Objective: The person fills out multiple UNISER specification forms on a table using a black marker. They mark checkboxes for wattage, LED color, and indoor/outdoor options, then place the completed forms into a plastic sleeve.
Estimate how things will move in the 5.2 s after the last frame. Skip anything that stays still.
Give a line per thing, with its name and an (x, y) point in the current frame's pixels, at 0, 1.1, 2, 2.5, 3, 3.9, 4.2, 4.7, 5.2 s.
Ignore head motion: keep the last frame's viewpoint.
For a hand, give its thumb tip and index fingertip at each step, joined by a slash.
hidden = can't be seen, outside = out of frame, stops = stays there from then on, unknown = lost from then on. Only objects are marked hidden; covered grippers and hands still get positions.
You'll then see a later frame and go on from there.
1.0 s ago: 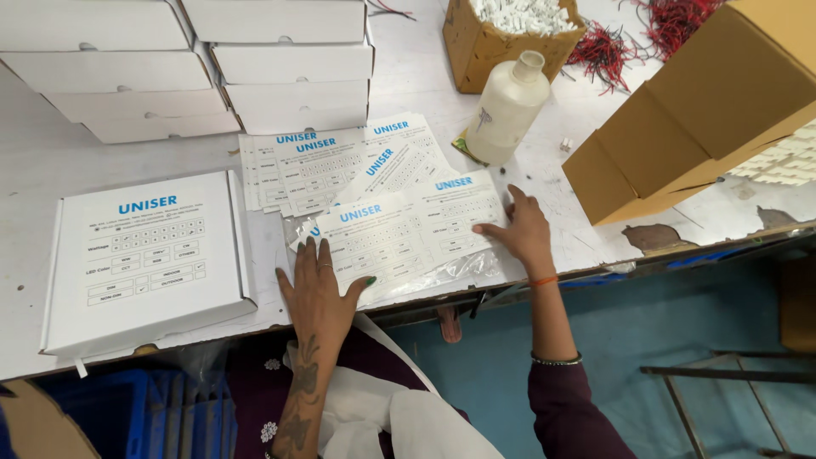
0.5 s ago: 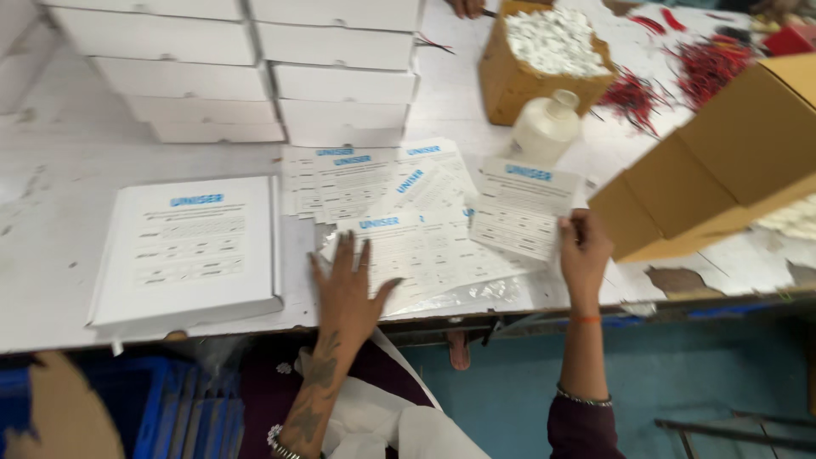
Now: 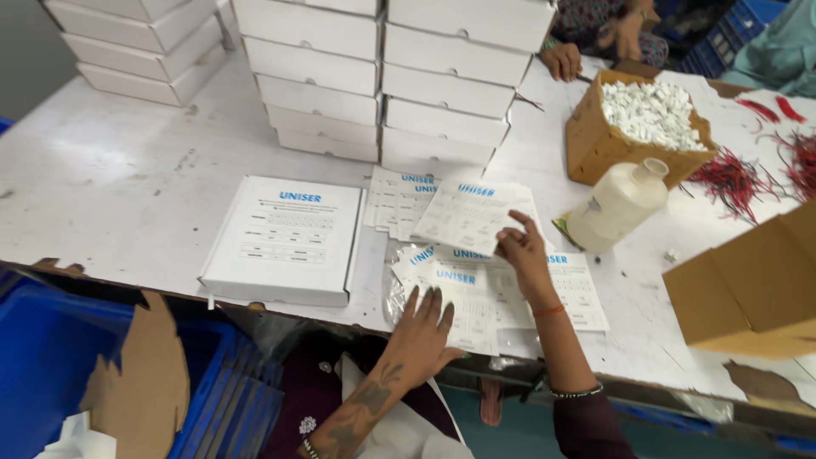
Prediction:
single UNISER form: (473, 214) (392, 208) (366, 189) (369, 191) stops
bunch of double UNISER form sheets: (500, 296) (481, 299) (487, 300) (486, 303) (476, 334) (498, 332) (499, 303) (636, 252) (631, 277)
clear plastic sleeve: (440, 309) (440, 309) (440, 309) (440, 309) (440, 309) (440, 309) (448, 313) (476, 329) (476, 326)
loose pile of UNISER forms: (414, 204) (463, 224) (466, 224) (465, 215) stops
left hand: (459, 350)/(447, 304) (451, 282)/(451, 244) (426, 241)/(424, 214) (459, 236)/(432, 197) (465, 328)/(441, 270) (386, 332)/(377, 329) (400, 334)/(386, 319) (389, 311)/(381, 286) (430, 313)/(436, 294)
right hand: (499, 231)/(508, 210) (512, 307)/(538, 271) (476, 298)/(484, 255) (479, 308)/(496, 273) (469, 317)/(491, 275) (499, 317)/(508, 295) (524, 301)/(537, 275) (651, 256)/(680, 252) (640, 288)/(638, 266)

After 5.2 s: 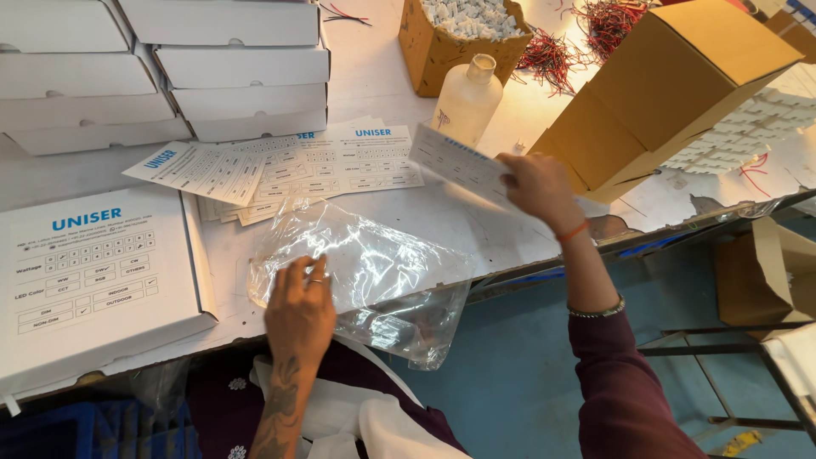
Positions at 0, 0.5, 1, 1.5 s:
bunch of double UNISER form sheets: (491, 175) (502, 178) (546, 211) (565, 233)
clear plastic sleeve: (367, 278) (365, 283) (347, 262) (387, 288)
left hand: (324, 279)/(323, 258) (429, 270)/(402, 226) (392, 286)/(387, 255) (385, 293)/(406, 275)
right hand: (504, 180)/(497, 161) (523, 175)/(526, 156) (550, 227)/(551, 214) (568, 256)/(567, 243)

